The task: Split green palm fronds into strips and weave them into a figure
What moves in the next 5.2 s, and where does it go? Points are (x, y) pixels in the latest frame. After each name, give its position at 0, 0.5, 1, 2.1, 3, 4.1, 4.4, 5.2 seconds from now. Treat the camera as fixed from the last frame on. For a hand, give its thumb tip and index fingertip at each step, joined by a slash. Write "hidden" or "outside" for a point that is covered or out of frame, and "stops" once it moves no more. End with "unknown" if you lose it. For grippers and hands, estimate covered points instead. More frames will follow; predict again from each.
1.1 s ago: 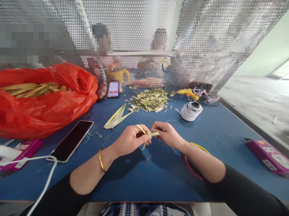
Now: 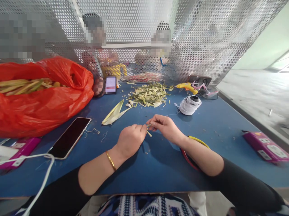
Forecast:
woven palm leaf figure: (148, 128) (145, 134) (144, 135) (144, 136) (145, 137) (145, 135) stops
left hand: (144, 132)/(145, 130) (145, 130)/(146, 131) (137, 130)/(140, 132) (146, 126)/(144, 133) (150, 130)/(146, 131) (148, 129)/(146, 128) (147, 130)/(146, 129) (142, 126)/(143, 128)
right hand: (149, 123)/(151, 127) (151, 129)/(149, 132) (151, 130)/(151, 136) (149, 131)/(150, 135) (150, 126)/(145, 120) (147, 133)/(148, 135) (150, 124)/(144, 121) (150, 127)/(143, 126)

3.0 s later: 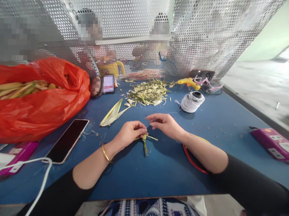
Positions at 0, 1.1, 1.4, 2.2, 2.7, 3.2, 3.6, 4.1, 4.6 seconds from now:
woven palm leaf figure: (144, 138) (145, 136) (145, 135) (143, 135) (145, 135) (146, 135) (145, 131) (144, 132) (145, 135)
left hand: (149, 131)/(146, 131) (148, 129)/(146, 128) (147, 131)/(146, 129) (142, 126)/(143, 128) (144, 126)/(145, 128) (141, 126)/(142, 128) (138, 125)/(139, 128) (142, 124)/(140, 128) (144, 125)/(142, 130)
right hand: (150, 126)/(144, 120) (147, 133)/(148, 135) (149, 124)/(143, 121) (150, 127)/(143, 127) (147, 128)/(146, 129) (151, 131)/(152, 133) (149, 130)/(153, 132) (148, 127)/(150, 130) (148, 129)/(153, 133)

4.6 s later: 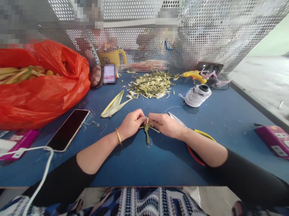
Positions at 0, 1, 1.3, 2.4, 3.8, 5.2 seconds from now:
left hand: (146, 118)/(144, 123) (147, 117)/(145, 122) (148, 121)/(148, 121) (151, 120)/(148, 121) (151, 119)/(147, 119) (145, 119)/(148, 118)
right hand: (150, 122)/(156, 126) (150, 120)/(153, 123) (150, 119)/(152, 123) (150, 120)/(149, 122) (151, 119)/(151, 122) (150, 122)/(146, 118)

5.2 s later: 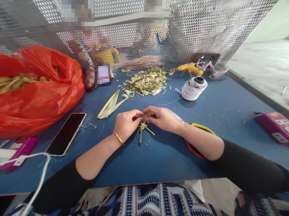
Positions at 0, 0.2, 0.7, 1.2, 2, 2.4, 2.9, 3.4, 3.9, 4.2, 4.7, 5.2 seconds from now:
left hand: (141, 117)/(144, 116) (143, 117)/(143, 115) (143, 117)/(143, 115) (141, 117)/(144, 116) (141, 115)/(143, 117) (141, 116)/(143, 118) (142, 115)/(143, 118) (142, 115)/(142, 117) (142, 115)/(144, 118) (137, 114)/(138, 117) (140, 114)/(136, 118) (143, 116)/(140, 120)
right hand: (146, 120)/(142, 116) (147, 120)/(143, 115) (146, 119)/(143, 113) (147, 118)/(144, 112) (146, 118)/(145, 119) (148, 117)/(146, 118) (146, 117)/(145, 119) (149, 117)/(149, 118) (146, 115)/(149, 118) (151, 121)/(153, 124) (144, 122)/(148, 125) (148, 123)/(149, 127)

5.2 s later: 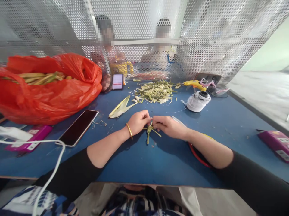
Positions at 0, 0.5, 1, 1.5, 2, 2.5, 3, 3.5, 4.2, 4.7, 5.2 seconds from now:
woven palm leaf figure: (149, 129) (147, 130) (151, 117) (150, 118) (142, 115) (140, 113) (145, 97) (145, 99) (150, 102) (149, 103) (127, 105)
scissors with red and yellow handles: (192, 136) (192, 136) (192, 136) (192, 136) (192, 136) (189, 132) (175, 102) (170, 111) (168, 111) (166, 111) (163, 130)
left hand: (152, 119)/(148, 122) (152, 115)/(149, 118) (158, 117)/(156, 120) (155, 117)/(151, 121) (146, 115)/(143, 118) (143, 112)/(141, 115) (147, 95)/(144, 97) (148, 97)/(145, 100) (152, 100)/(149, 103) (152, 100)/(148, 103) (128, 98)/(128, 101)
right hand: (156, 125)/(157, 129) (147, 126)/(150, 126) (156, 113)/(157, 115) (157, 112)/(158, 115) (186, 123)/(186, 119) (194, 139)/(189, 128) (168, 100)/(167, 104) (160, 117)/(166, 120) (159, 116)/(162, 121) (159, 115)/(162, 120) (165, 135)/(160, 129)

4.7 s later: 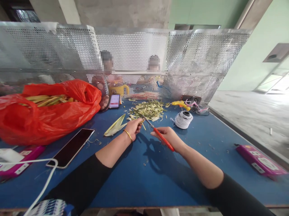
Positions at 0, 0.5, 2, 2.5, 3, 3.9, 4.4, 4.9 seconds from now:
woven palm leaf figure: (141, 121) (122, 124) (119, 123) (121, 124) (122, 125) (124, 126) (125, 128) (130, 127)
scissors with red and yellow handles: (155, 129) (153, 147) (148, 147) stops
left hand: (144, 119)/(141, 122) (123, 117)/(123, 121) (120, 120)/(122, 121) (122, 121)/(123, 122) (125, 122)/(125, 123) (127, 124)/(128, 125) (130, 124)/(130, 126) (131, 125)/(133, 126)
right hand: (149, 133)/(153, 137) (156, 152)/(151, 145) (142, 119)/(140, 117) (156, 114)/(152, 114) (159, 118)/(157, 118) (149, 121)/(145, 122) (144, 127)/(145, 120) (160, 155)/(152, 147)

